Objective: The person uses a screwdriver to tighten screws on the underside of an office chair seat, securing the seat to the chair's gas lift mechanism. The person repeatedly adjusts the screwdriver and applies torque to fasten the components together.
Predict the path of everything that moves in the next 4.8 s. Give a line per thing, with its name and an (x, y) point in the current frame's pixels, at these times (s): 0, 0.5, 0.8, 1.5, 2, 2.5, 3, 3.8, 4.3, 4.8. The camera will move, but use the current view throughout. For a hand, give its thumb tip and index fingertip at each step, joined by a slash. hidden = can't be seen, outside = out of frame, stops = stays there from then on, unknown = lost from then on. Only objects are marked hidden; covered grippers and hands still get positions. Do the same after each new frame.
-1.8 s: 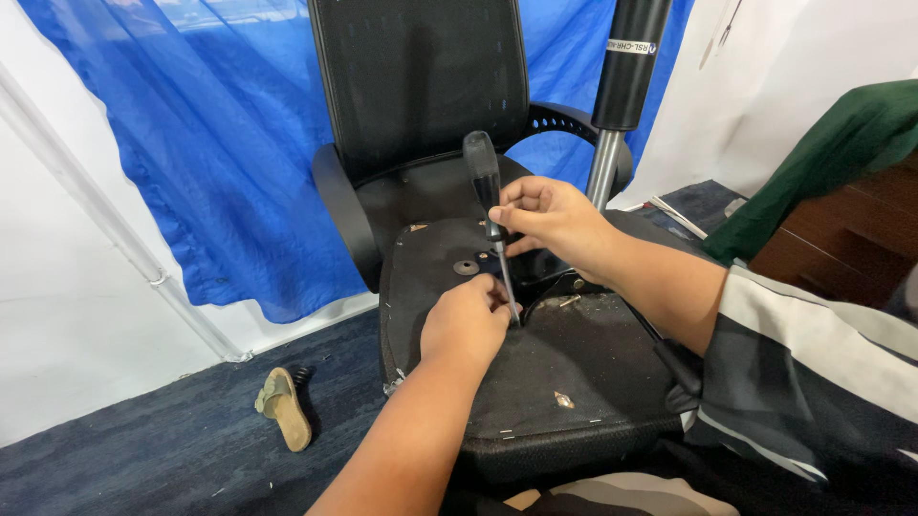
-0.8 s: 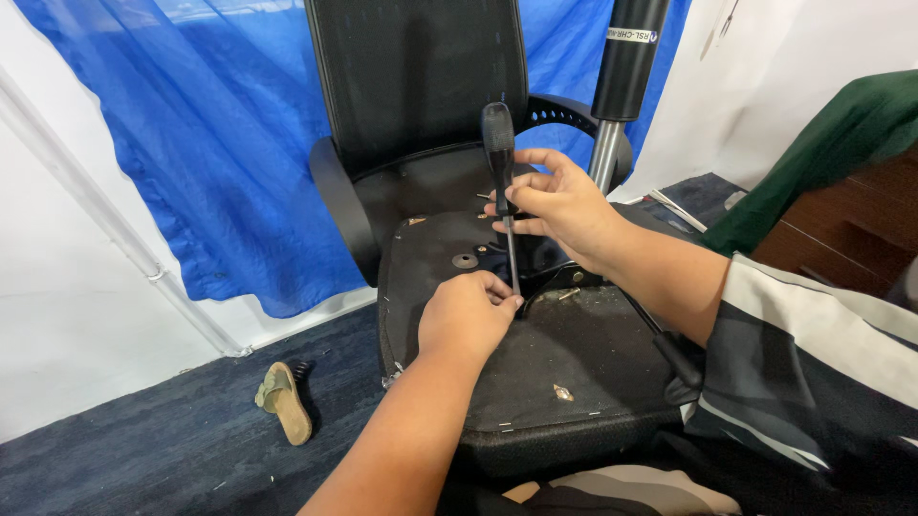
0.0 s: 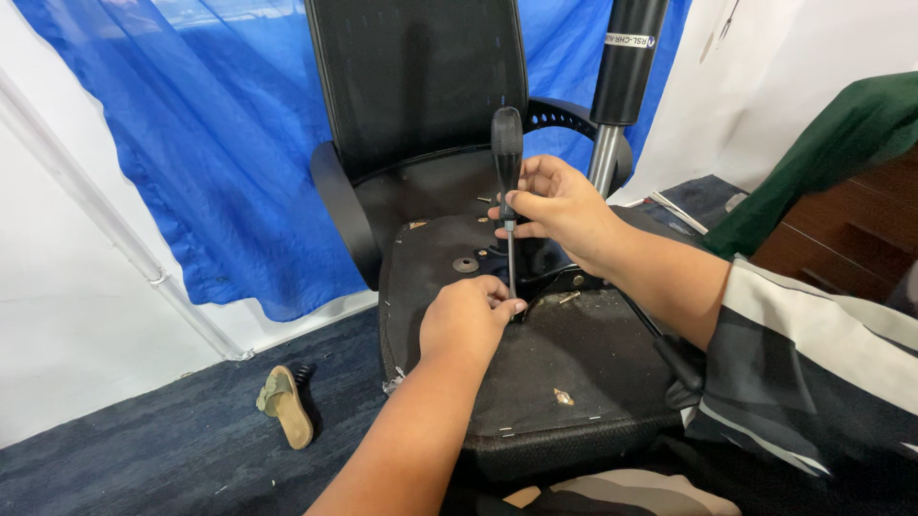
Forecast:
black-handled screwdriver: (508, 189) (507, 191) (501, 191) (499, 191) (502, 193) (498, 190) (498, 190) (491, 197) (499, 192) (497, 189)
left hand: (522, 308)/(510, 308) (526, 304)/(511, 306) (524, 305)/(511, 310) (519, 299)/(504, 307) (527, 303)/(508, 305) (521, 299)/(509, 299) (519, 301)/(512, 300) (512, 256)/(509, 261) (520, 265)/(512, 262) (512, 228)/(507, 231)
right hand: (509, 194)/(507, 180) (509, 196)/(505, 178) (501, 201)/(499, 177) (488, 208)/(481, 196) (487, 219)/(506, 196) (495, 201)/(479, 198) (483, 217)/(502, 202) (485, 216)/(497, 205) (495, 192)/(481, 188) (492, 198)/(492, 197)

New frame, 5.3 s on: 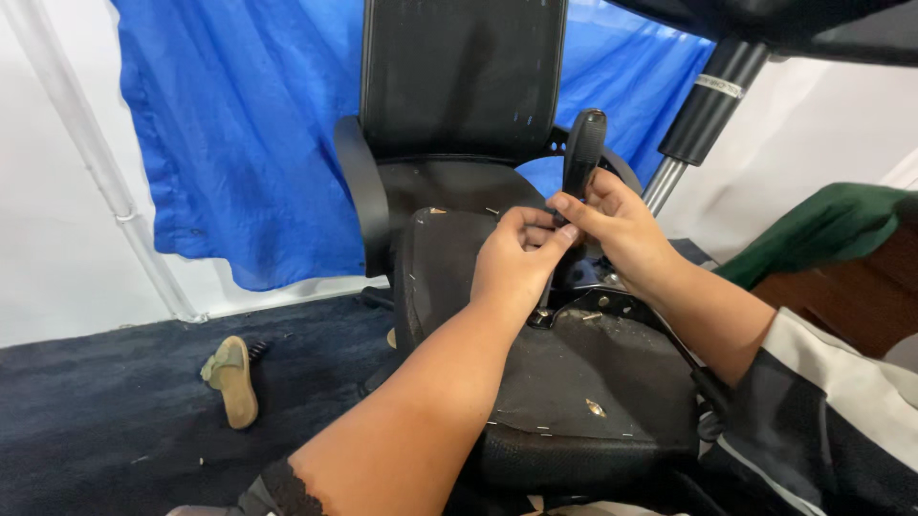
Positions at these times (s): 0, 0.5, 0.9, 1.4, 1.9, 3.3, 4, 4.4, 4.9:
black-handled screwdriver: (571, 191) (558, 196) (564, 198) (550, 199) stops
left hand: (575, 232)/(555, 228) (553, 230)/(545, 218) (564, 246)/(548, 223) (558, 239)/(543, 213) (554, 238)/(541, 230) (557, 234)/(543, 212) (571, 239)/(542, 212) (555, 231)/(543, 220) (560, 234)/(539, 218)
right hand: (560, 197)/(560, 190) (569, 193)/(539, 195) (554, 206)/(551, 198) (563, 198)/(532, 206) (573, 190)/(537, 205) (560, 207)/(547, 204) (548, 218)/(538, 208) (565, 204)/(539, 202) (559, 206)/(546, 197)

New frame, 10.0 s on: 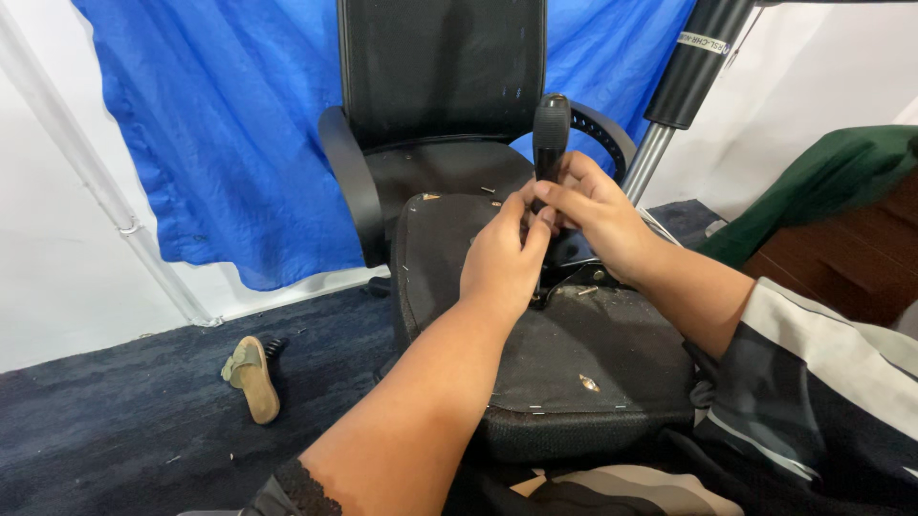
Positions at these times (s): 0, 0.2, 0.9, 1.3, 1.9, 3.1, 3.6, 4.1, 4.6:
right hand: (542, 183)/(536, 175) (550, 181)/(530, 175) (552, 171)/(528, 182) (562, 172)/(528, 177) (542, 186)/(521, 187) (537, 184)/(529, 178) (533, 190)/(523, 184) (540, 185)/(523, 179) (549, 185)/(534, 177)

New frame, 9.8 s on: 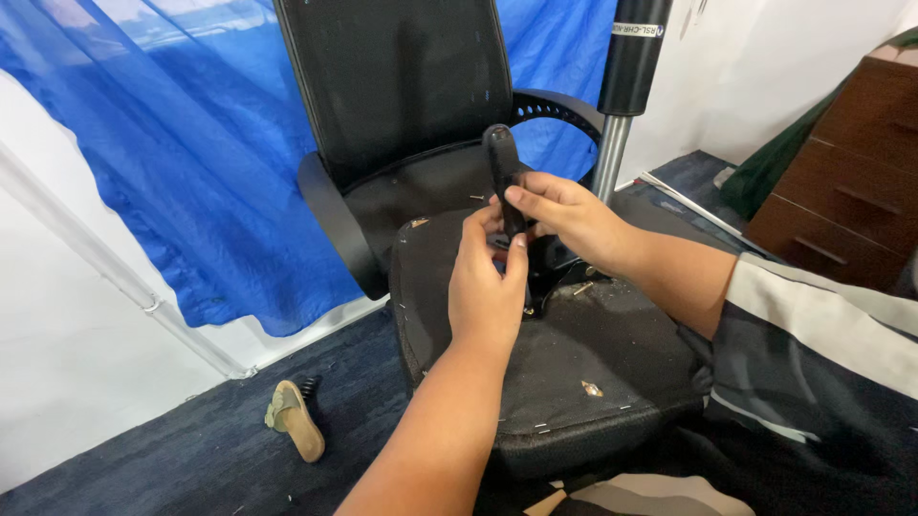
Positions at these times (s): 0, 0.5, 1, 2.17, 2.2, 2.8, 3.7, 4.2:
left hand: (524, 238)/(500, 207) (528, 236)/(506, 214) (522, 235)/(500, 214) (525, 242)/(501, 230) (524, 242)/(499, 230) (545, 292)/(518, 286) (539, 299)/(526, 298) (536, 297)/(525, 293)
right hand: (517, 191)/(496, 203) (515, 198)/(493, 199) (509, 211)/(490, 196) (505, 223)/(488, 203) (506, 223)/(487, 202) (511, 226)/(495, 207) (529, 215)/(530, 118) (515, 218)/(512, 159)

